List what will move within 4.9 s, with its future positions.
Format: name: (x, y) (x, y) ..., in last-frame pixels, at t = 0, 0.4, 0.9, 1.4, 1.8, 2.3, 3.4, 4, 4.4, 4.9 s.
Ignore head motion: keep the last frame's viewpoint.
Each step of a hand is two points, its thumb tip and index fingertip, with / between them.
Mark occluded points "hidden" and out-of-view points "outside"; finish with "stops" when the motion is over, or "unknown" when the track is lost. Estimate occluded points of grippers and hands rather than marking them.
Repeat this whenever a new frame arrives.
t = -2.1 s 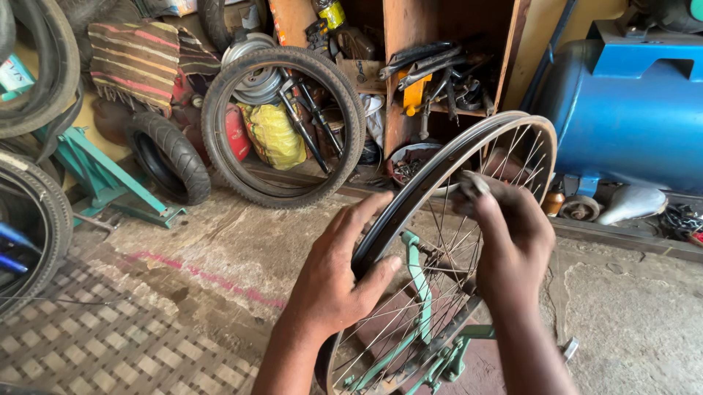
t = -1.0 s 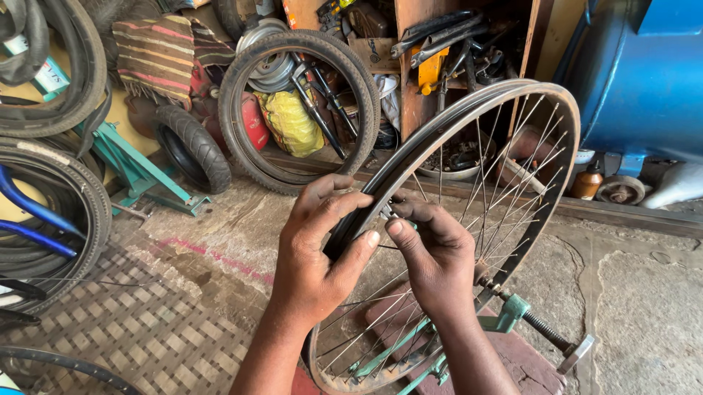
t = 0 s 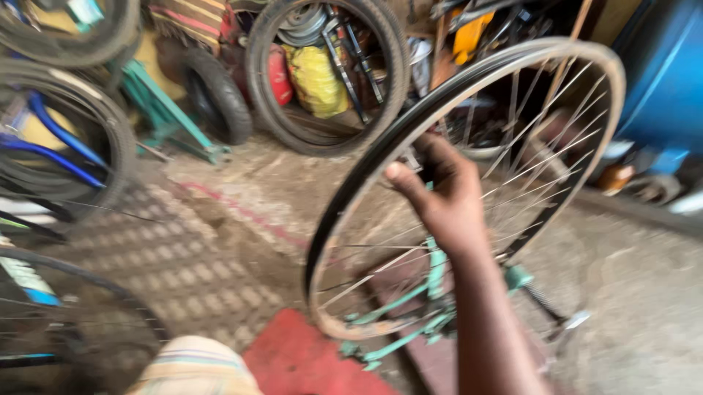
spoked bicycle wheel without tire: (467, 189) (463, 182) (464, 194) (468, 191) (421, 184) (389, 188) (386, 192) (387, 195) (384, 194) (398, 197)
small metal spoke wrench: (409, 161) (408, 149) (410, 153) (412, 155) (406, 156) (399, 158) (397, 158) (405, 161) (405, 151) (440, 132)
left hand: (460, 301)/(471, 251) (408, 329)/(420, 280) (557, 348)/(591, 296) (390, 176)/(392, 127) (371, 172)/(372, 134) (355, 175)/(353, 136) (355, 174)/(355, 135) (354, 173)/(354, 135) (353, 173)/(355, 136) (350, 185)/(351, 142)
right hand: (387, 169)/(398, 140) (391, 159)/(400, 127) (406, 167)/(404, 139) (412, 165)/(424, 136) (409, 167)/(439, 125) (380, 172)/(396, 135) (397, 163)/(399, 167) (380, 156)/(381, 143) (392, 166)/(403, 153) (447, 145)/(450, 141)

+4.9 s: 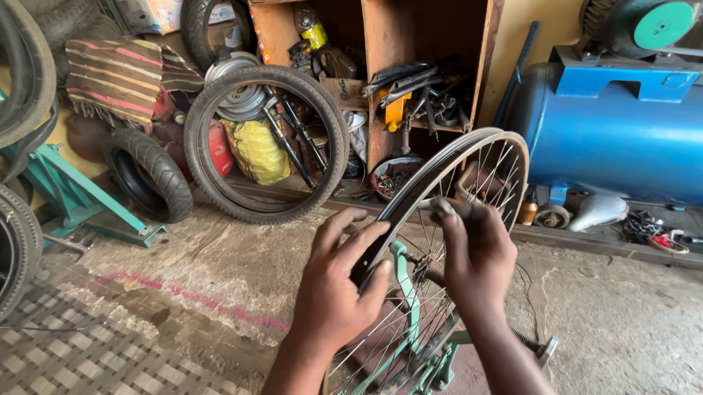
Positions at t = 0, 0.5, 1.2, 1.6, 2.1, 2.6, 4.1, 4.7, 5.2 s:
spoked bicycle wheel without tire: (431, 268) (446, 262) (446, 261) (436, 259) (431, 260) (428, 261) (431, 263) (436, 264) (439, 260)
small metal spoke wrench: (442, 207) (410, 230) (417, 228) (417, 225) (416, 235) (413, 231) (428, 210) (456, 179) (451, 216)
left hand: (384, 262)/(380, 226) (395, 254)/(393, 220) (397, 255)/(395, 224) (395, 255)/(392, 224) (389, 254)/(374, 214) (393, 252)/(385, 214) (386, 267)/(383, 224) (384, 268)/(387, 230) (385, 262)/(389, 216)
right hand: (450, 218)/(450, 214) (414, 243)/(416, 232) (397, 242)/(419, 210) (422, 240)/(418, 222) (395, 237)/(394, 218) (416, 242)/(417, 247) (410, 218)/(423, 215) (458, 184)/(458, 184) (449, 227)/(451, 221)

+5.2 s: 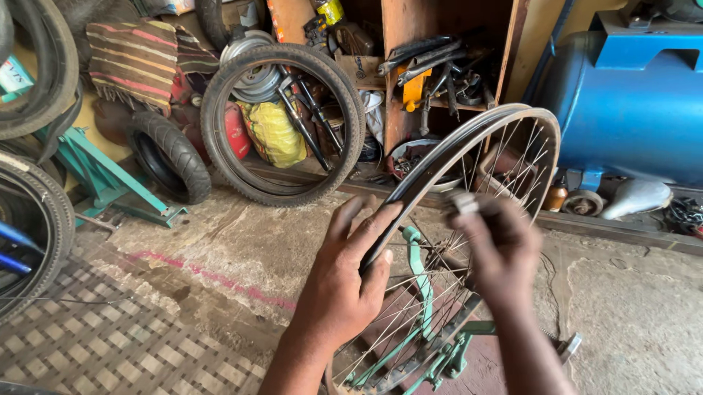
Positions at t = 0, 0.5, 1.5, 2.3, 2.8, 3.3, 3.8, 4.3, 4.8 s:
spoked bicycle wheel without tire: (446, 252) (449, 254) (419, 262) (409, 274) (411, 275) (414, 274) (411, 273) (412, 272) (415, 270)
small metal spoke wrench: (465, 203) (413, 219) (414, 226) (420, 219) (414, 221) (425, 219) (412, 223) (414, 219) (420, 214)
left hand: (386, 252)/(392, 202) (388, 252)/(397, 202) (388, 252)/(372, 202) (382, 254)/(368, 204) (381, 250)/(367, 199) stops
right hand: (462, 216)/(465, 209) (403, 244)/(415, 231) (401, 240)/(407, 200) (404, 237)/(414, 217) (427, 210)/(407, 204) (400, 228)/(411, 199) (419, 222)/(398, 214) (405, 229)/(418, 229) (402, 237)/(405, 206)

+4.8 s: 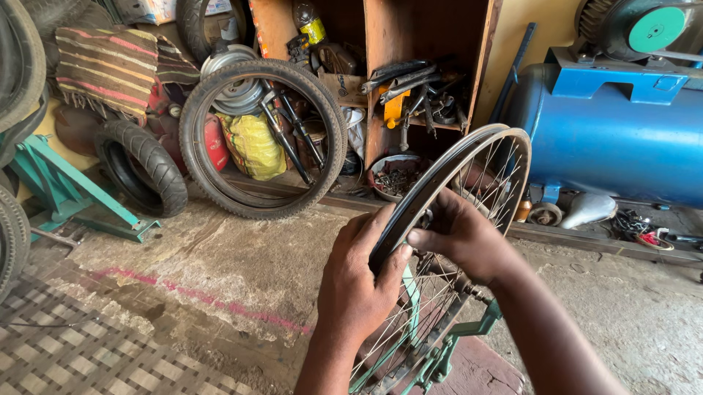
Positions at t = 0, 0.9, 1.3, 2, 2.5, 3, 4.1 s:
spoked bicycle wheel without tire: (435, 266) (435, 267) (434, 267) (473, 250) (481, 248) (479, 254) (449, 253)
small metal spoke wrench: (426, 218) (429, 218) (451, 189) (425, 225) (425, 219) (426, 228) (421, 234)
left hand: (405, 247)/(393, 200) (409, 247)/(390, 199) (405, 255)/(399, 219) (420, 246)/(422, 208) (422, 248)/(424, 208) (423, 249)/(410, 208) (413, 250)/(397, 218)
right hand: (412, 239)/(410, 212) (408, 221)/(420, 211) (449, 197)/(445, 200) (418, 239)/(423, 228) (427, 228)/(424, 216) (411, 233)/(420, 199) (431, 241)/(426, 232)

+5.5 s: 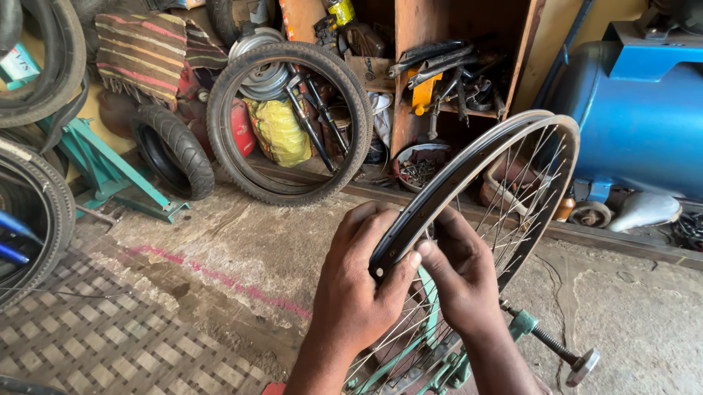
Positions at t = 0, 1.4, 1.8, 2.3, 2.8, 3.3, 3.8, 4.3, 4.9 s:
small metal spoke wrench: (427, 234) (430, 230) (432, 231) (429, 233) (436, 228) (433, 229) (437, 222) (427, 235) (452, 216)
right hand: (417, 244)/(419, 203) (433, 237)/(434, 238) (412, 230)/(411, 206) (429, 245)/(434, 239) (418, 228)/(414, 203) (445, 223)/(422, 202) (417, 232)/(430, 207) (425, 241)/(427, 236) (446, 236)/(452, 233)

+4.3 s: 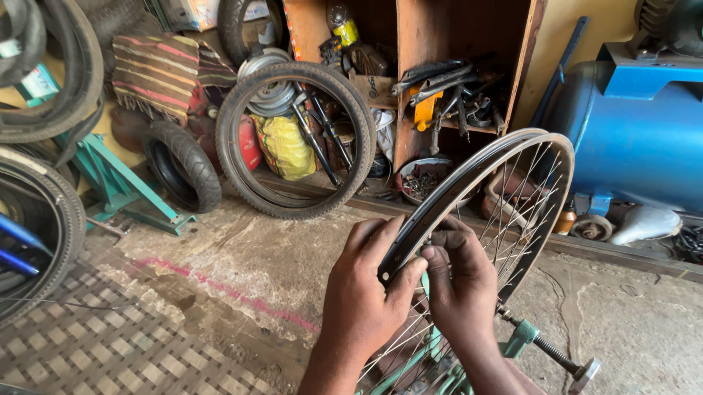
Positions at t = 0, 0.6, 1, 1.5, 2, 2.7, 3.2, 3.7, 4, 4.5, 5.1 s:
spoked bicycle wheel without tire: (460, 270) (466, 266) (470, 264) (462, 266) (444, 272) (441, 277) stops
small metal spoke wrench: (428, 244) (452, 225) (433, 237) (434, 244) (438, 239) (433, 240) (443, 238) (428, 240) (434, 242) (428, 243) (430, 237)
left hand: (421, 259)/(404, 215) (415, 258)/(411, 222) (418, 258)/(416, 222) (414, 259)/(394, 219) (409, 261)/(390, 219) (410, 261)/(389, 221) (408, 261)/(389, 221) (406, 259)/(388, 216) (407, 258)/(391, 214) (407, 259)/(393, 218) (407, 256)/(396, 216)
right hand: (427, 248)/(429, 244) (447, 244)/(452, 241) (441, 250)/(442, 242) (414, 245)/(420, 220) (421, 244)/(428, 223) (419, 256)/(424, 221) (425, 245)/(429, 223) (428, 248)/(433, 249) (421, 243)/(419, 223) (431, 247)/(430, 253) (412, 246)/(418, 222)

